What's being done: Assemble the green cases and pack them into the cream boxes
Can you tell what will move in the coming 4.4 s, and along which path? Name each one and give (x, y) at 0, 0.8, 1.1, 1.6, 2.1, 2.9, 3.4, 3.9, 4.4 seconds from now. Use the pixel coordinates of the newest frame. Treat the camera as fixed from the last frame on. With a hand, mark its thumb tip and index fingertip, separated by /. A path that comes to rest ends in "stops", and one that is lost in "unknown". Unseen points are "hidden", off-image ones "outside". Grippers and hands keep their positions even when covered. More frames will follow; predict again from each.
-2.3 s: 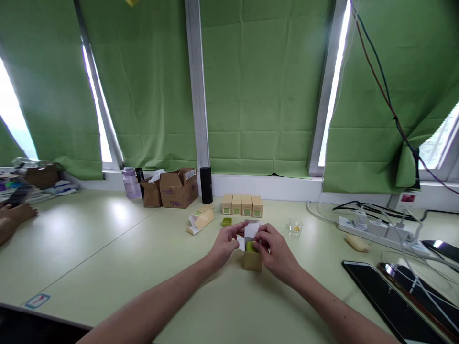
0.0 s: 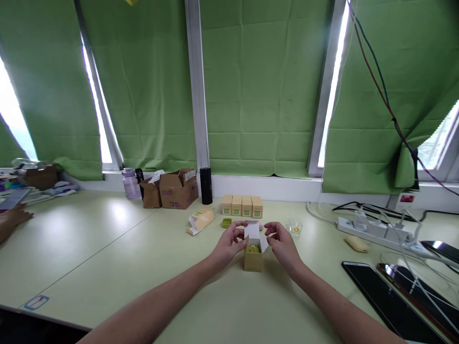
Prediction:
left hand: (250, 242)/(248, 226) (251, 245)/(248, 227) (251, 245)/(248, 227) (251, 244)/(248, 227) (251, 244)/(247, 226) (251, 245)/(246, 234) (253, 244)/(250, 241) (245, 239)/(246, 239) (248, 248)/(246, 250)
right hand: (269, 239)/(264, 228) (265, 241)/(262, 228) (260, 238)/(260, 229) (257, 239)/(259, 231) (256, 241)/(257, 232) (256, 241)/(257, 232) (260, 241)/(258, 236) (260, 245)/(259, 245) (260, 250)/(260, 250)

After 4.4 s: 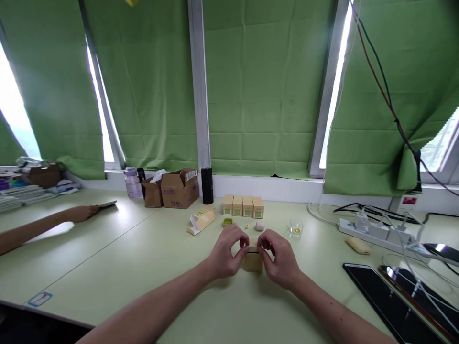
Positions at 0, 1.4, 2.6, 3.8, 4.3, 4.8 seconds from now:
cream cardboard box: (252, 258) (252, 256) (254, 249) (255, 246) (255, 245) (268, 218)
left hand: (249, 248)/(247, 250) (245, 254)/(247, 257) (239, 241)/(244, 244) (242, 243)/(244, 247) (238, 243)/(240, 247) (237, 243)/(241, 247)
right hand: (261, 251)/(261, 251) (262, 255)/(264, 258) (270, 242)/(264, 235) (273, 246)/(266, 237) (263, 259)/(259, 231) (271, 221)/(270, 205)

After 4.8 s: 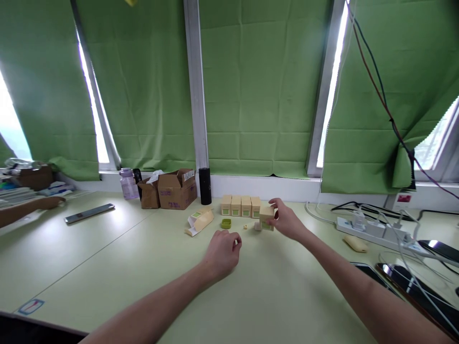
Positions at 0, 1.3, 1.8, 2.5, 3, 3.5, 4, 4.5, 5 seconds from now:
cream cardboard box: (267, 218) (268, 212) (266, 207) stops
green case shell: (226, 224) (226, 224) (226, 224) (226, 224) (226, 224) (227, 222) (233, 219) (253, 234) (253, 238)
left hand: (236, 244)/(240, 248) (238, 245)/(240, 249) (238, 245)/(241, 250) (239, 246)/(242, 250) (229, 231)/(232, 223) (228, 228)/(226, 216) (233, 226)/(234, 216) (255, 243)/(253, 229) (254, 232)/(254, 245)
right hand: (270, 221)/(269, 205) (276, 222)/(269, 217) (271, 220)/(267, 217) (272, 219)/(265, 215) (265, 238)/(261, 234) (258, 249)/(256, 248) (258, 249)/(255, 245) (262, 244)/(260, 240) (260, 244)/(255, 234)

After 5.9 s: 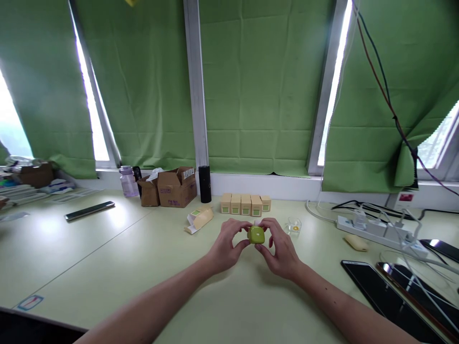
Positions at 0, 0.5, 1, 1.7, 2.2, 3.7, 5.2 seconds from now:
green case shell: (257, 235) (256, 237) (252, 237) (239, 221) (242, 223) (252, 236) (253, 241)
left hand: (248, 240)/(252, 228) (246, 239)/(251, 234) (247, 240)/(255, 229) (242, 231)/(235, 215) (245, 233)/(238, 216) (252, 247)/(250, 229) (254, 250)/(257, 232)
right hand: (258, 244)/(257, 228) (257, 245)/(257, 233) (256, 241)/(253, 230) (250, 235)/(244, 231) (258, 249)/(251, 255) (258, 236)/(257, 235) (263, 238)/(257, 243)

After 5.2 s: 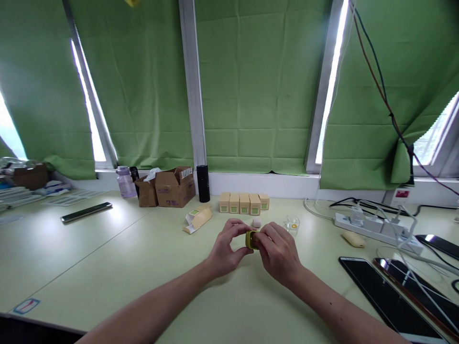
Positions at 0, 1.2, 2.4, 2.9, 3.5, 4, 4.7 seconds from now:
green case shell: (250, 240) (252, 237) (253, 239) (253, 238) (253, 238) (257, 233) (252, 235)
left hand: (252, 249)/(255, 231) (251, 245)/(251, 226) (247, 237)/(246, 242) (246, 236)/(246, 242) (244, 235)/(244, 241) (240, 232)/(242, 223) (247, 241)/(251, 226)
right hand: (260, 237)/(255, 242) (260, 244)/(250, 225) (260, 246)/(251, 233) (260, 245)/(251, 232) (260, 244)/(252, 231) (263, 242)/(254, 224) (260, 242)/(250, 235)

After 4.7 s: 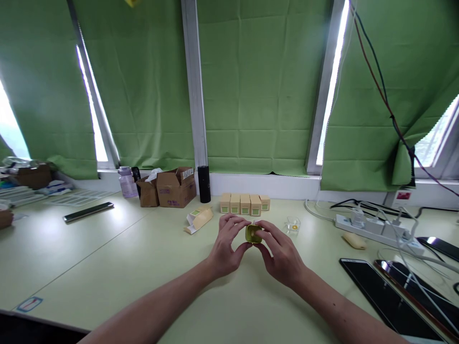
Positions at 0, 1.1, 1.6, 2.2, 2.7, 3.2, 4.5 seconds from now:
green case shell: (253, 234) (252, 233) (253, 234) (252, 234) (253, 234) (258, 225) (242, 227)
small metal prong insert: hidden hidden hidden hidden hidden (253, 233) (234, 229)
left hand: (249, 240)/(253, 225) (248, 240)/(251, 225) (249, 240)/(252, 225) (249, 240)/(251, 225) (250, 240)/(252, 224) (245, 239)/(250, 222) (246, 237)/(240, 222)
right hand: (261, 242)/(252, 235) (259, 241)/(249, 233) (259, 241)/(250, 234) (260, 241)/(249, 235) (260, 240)/(249, 233) (264, 227)/(258, 229) (264, 231)/(261, 228)

